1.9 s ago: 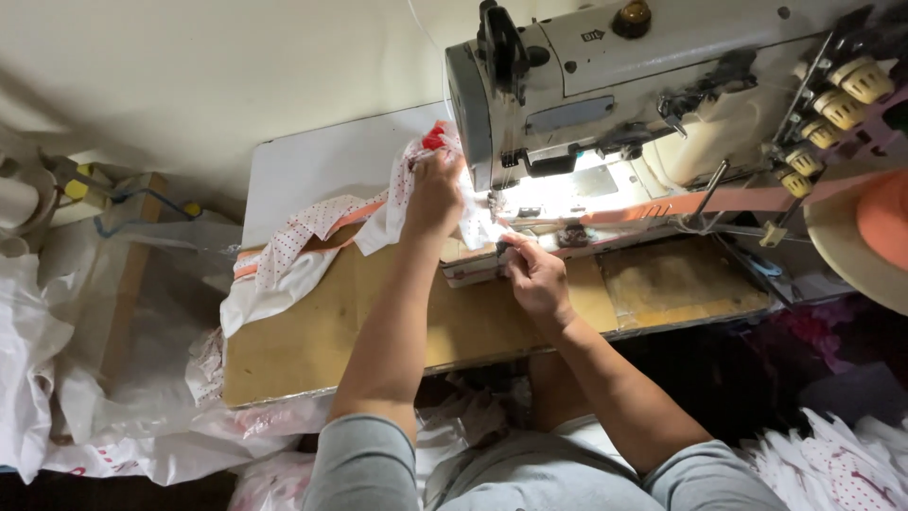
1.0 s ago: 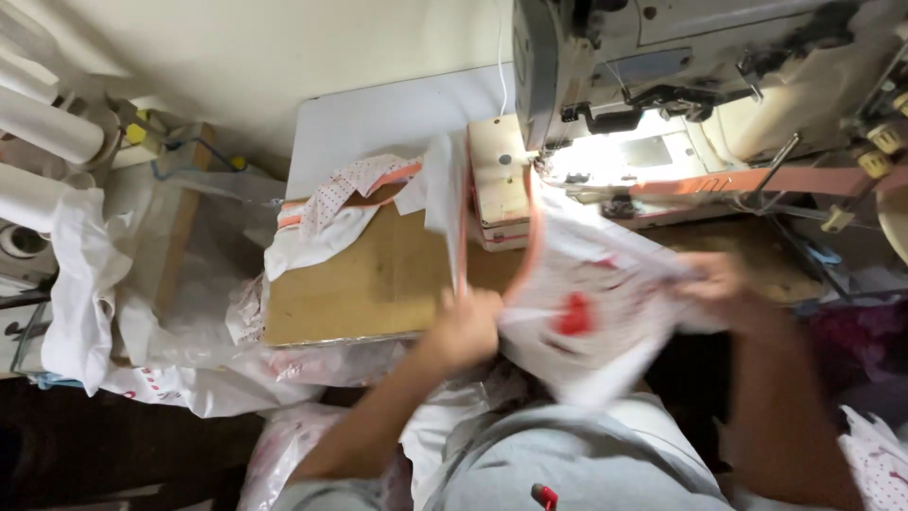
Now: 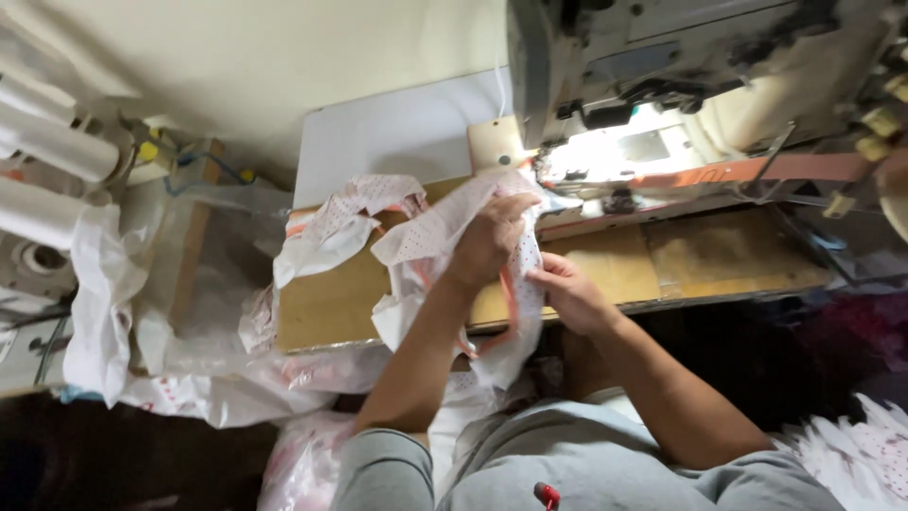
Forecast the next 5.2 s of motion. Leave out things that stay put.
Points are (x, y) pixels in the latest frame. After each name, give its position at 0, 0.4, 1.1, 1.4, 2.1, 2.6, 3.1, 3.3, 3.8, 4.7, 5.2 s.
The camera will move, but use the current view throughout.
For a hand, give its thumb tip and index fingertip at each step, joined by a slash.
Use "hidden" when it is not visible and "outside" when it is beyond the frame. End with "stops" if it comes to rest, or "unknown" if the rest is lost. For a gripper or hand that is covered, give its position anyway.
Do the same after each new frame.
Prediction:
white polka-dot underwear piece with red print: (454, 270) (473, 249) (509, 237) (529, 242) (528, 252) (512, 253) (488, 213) (483, 202) (468, 146) stops
white polka-dot underwear piece with red print: hidden hidden hidden hidden hidden hidden hidden hidden (453, 410) (424, 426) (448, 395)
left hand: (524, 226)/(532, 189) (538, 218)/(540, 187) (535, 229)/(527, 197) (501, 168)/(496, 147) (471, 293)/(455, 283) (462, 288)/(484, 276) (458, 158)/(461, 153) (447, 199)/(445, 157) (412, 397)/(407, 386) (356, 410)/(357, 411) (375, 364)/(376, 359)
right hand: (522, 273)/(520, 272) (601, 268)/(594, 274) (584, 273)/(580, 276) (553, 257)/(560, 269) (567, 272)/(578, 270) (583, 276)/(580, 251) (550, 208)/(542, 204) (561, 251)/(549, 225) (504, 367)/(502, 366) (446, 409)/(448, 412) (480, 346)/(474, 342)

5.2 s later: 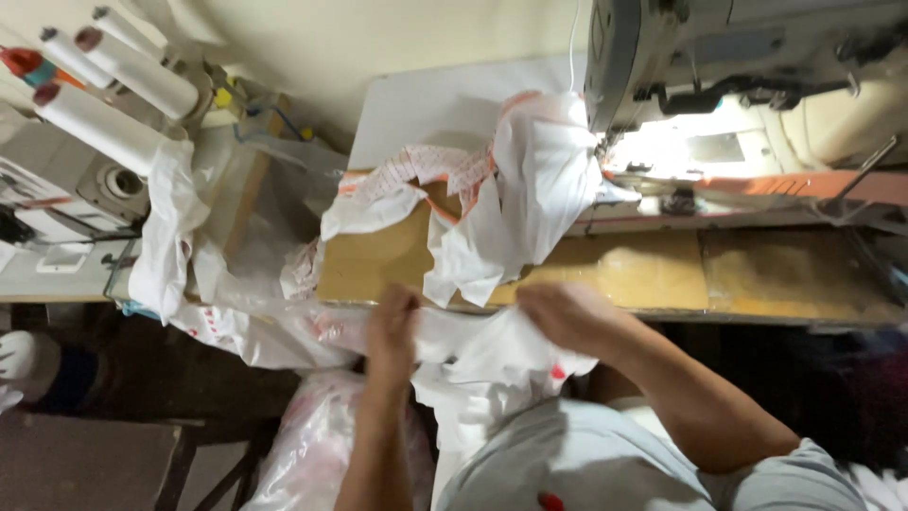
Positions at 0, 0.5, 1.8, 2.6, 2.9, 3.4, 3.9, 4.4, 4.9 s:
white polka-dot underwear piece with red print: (482, 355) (468, 257) (506, 221) (505, 238) (516, 240) (560, 208) (569, 223) (575, 225) (550, 213)
left hand: (418, 313)/(421, 308) (401, 219)/(408, 222) (569, 187)/(581, 187) (607, 193)/(601, 162) (562, 249)/(561, 229) (549, 161)/(543, 129) (550, 293)/(559, 291) (559, 303)/(574, 275) (557, 186)/(559, 163)
right hand: (520, 314)/(514, 311) (465, 173)/(467, 173) (596, 252)/(598, 261) (632, 274)/(631, 283) (620, 270)/(617, 277) (610, 262)/(610, 274) (625, 278)/(615, 263) (610, 227)/(605, 226) (608, 235)/(603, 243)

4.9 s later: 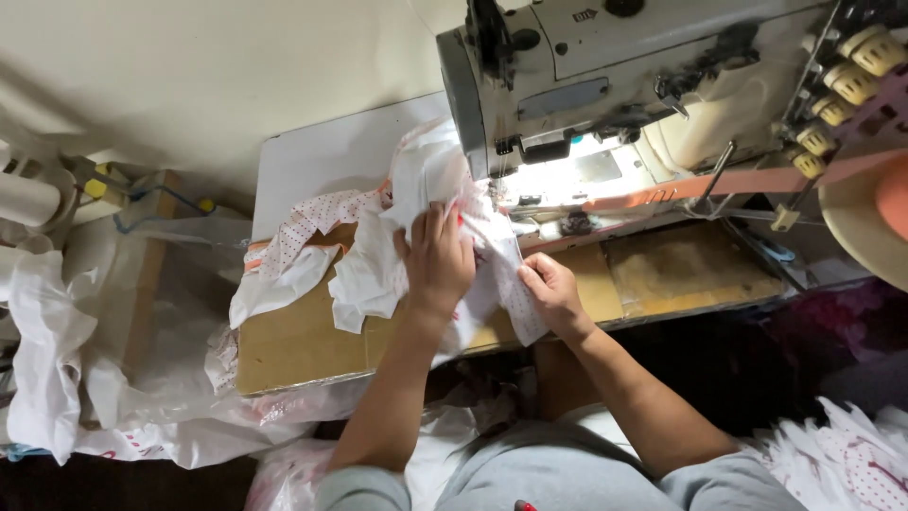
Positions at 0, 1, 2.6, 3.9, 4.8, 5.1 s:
white polka-dot underwear piece with red print: (461, 255) (408, 195) (390, 291) (472, 262) (459, 248) (446, 235)
left hand: (460, 230)/(457, 207) (451, 177)/(458, 154) (422, 316)/(426, 311) (492, 248)/(489, 239) (459, 310)/(468, 295) (412, 217)/(419, 212)
right hand: (522, 265)/(519, 273) (506, 242)/(496, 224) (442, 342)/(442, 325) (554, 319)/(542, 313) (531, 279)/(529, 252) (515, 232)/(506, 225)

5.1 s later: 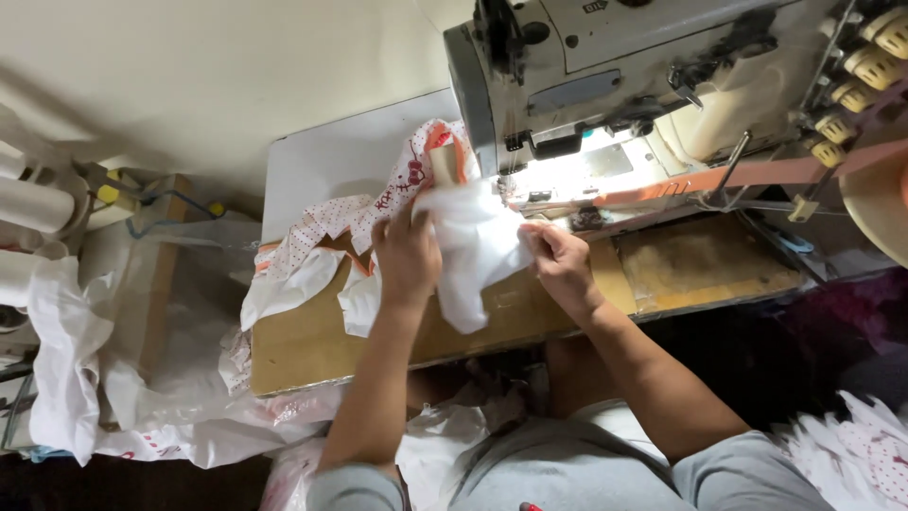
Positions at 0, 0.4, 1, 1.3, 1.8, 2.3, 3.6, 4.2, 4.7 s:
white polka-dot underwear piece with red print: (461, 241) (445, 225) (425, 245) (425, 245) (425, 245) (425, 245) (425, 245) (425, 245) hidden
white polka-dot underwear piece with red print: hidden hidden (430, 453) (422, 460) (421, 459) (414, 425) (473, 279) (495, 253) (488, 265)
left hand: (426, 224)/(433, 218) (414, 238)/(404, 199) (404, 483)/(395, 466) (405, 499)/(406, 500) (415, 495)/(413, 487) (343, 389)/(331, 377) (473, 313)/(473, 291) (464, 194)/(454, 162) (491, 326)/(503, 322)
right hand: (530, 237)/(521, 230) (534, 260)/(524, 238) (475, 408)/(472, 406) (461, 461)/(448, 443) (457, 463)/(445, 448) (472, 420)/(470, 419) (548, 304)/(548, 315) (524, 257)/(524, 266) (521, 302)/(518, 289)

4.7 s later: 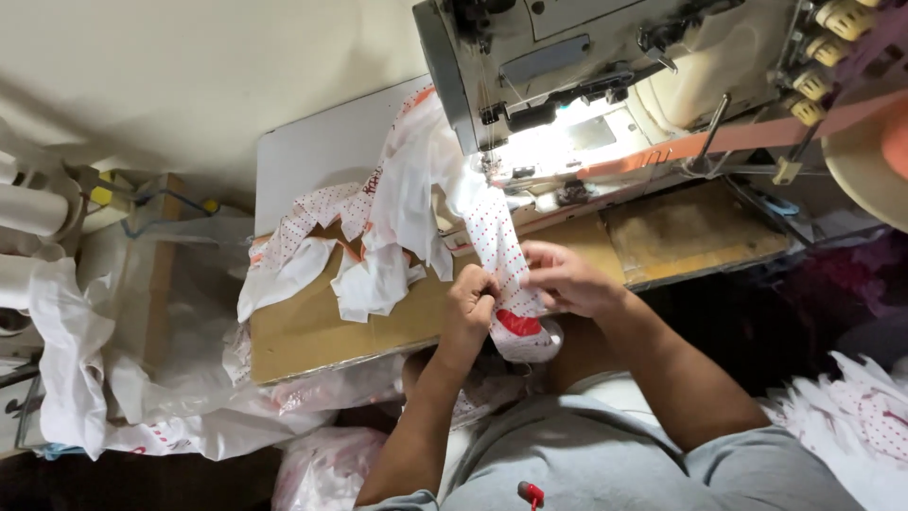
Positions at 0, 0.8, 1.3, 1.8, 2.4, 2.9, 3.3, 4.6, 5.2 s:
white polka-dot underwear piece with red print: (482, 241) (521, 275) (490, 252) (473, 226) (421, 201) (433, 182) (497, 266) (443, 247) (442, 248)
left hand: (488, 302)/(499, 297) (490, 315)/(502, 321) (465, 306)/(478, 291) (450, 180)/(447, 170) (470, 188)/(475, 170) (426, 160)/(425, 143) (481, 282)/(478, 247) (484, 231)/(483, 209) (494, 198)/(472, 163)
right hand: (516, 276)/(513, 263) (646, 243)/(641, 235) (526, 257)/(521, 264) (521, 242)/(516, 251) (514, 223)/(506, 212) (510, 234)/(500, 207) (486, 310)/(478, 303) (500, 278)/(499, 279) (558, 246)/(554, 251)

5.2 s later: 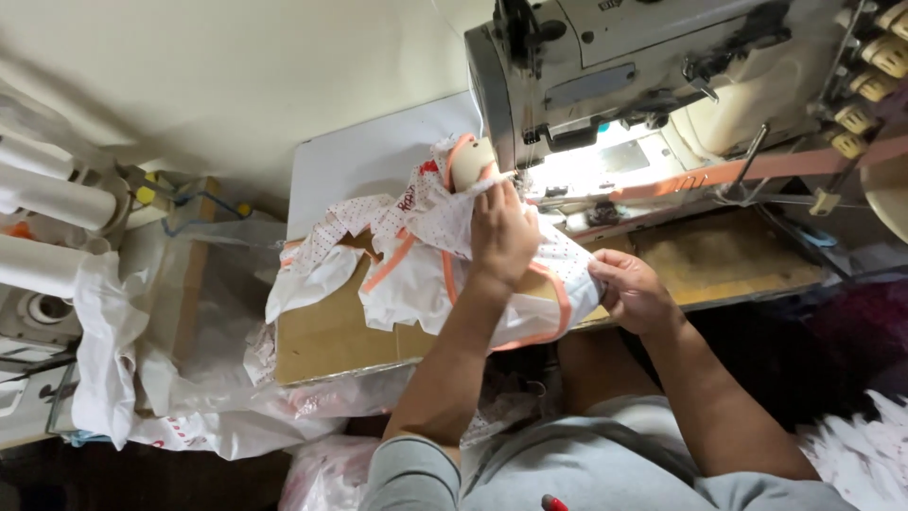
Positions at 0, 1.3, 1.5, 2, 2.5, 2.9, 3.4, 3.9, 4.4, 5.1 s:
white polka-dot underwear piece with red print: (468, 263) (488, 253) (500, 255) (499, 256) (469, 217) (444, 241) stops
white polka-dot underwear piece with red print: hidden hidden hidden hidden hidden (439, 416) (433, 430) (409, 444) (497, 392) (541, 356)
left hand: (530, 215)/(509, 180) (521, 317)/(526, 293) (485, 322)/(485, 313) (481, 304)/(491, 290) (445, 190)/(457, 178) (412, 343)/(409, 305) (418, 447)/(400, 430) (384, 464)/(384, 449) (435, 462)/(444, 462) (498, 374)/(490, 328)
right hand: (590, 266)/(585, 271) (533, 269)/(530, 254) (540, 277)/(544, 272) (565, 280)/(567, 258) (536, 230)/(535, 232) (546, 348)/(532, 335) (453, 422)/(452, 420) (446, 433)/(442, 424) (543, 321)/(528, 307) (552, 274)/(555, 249)

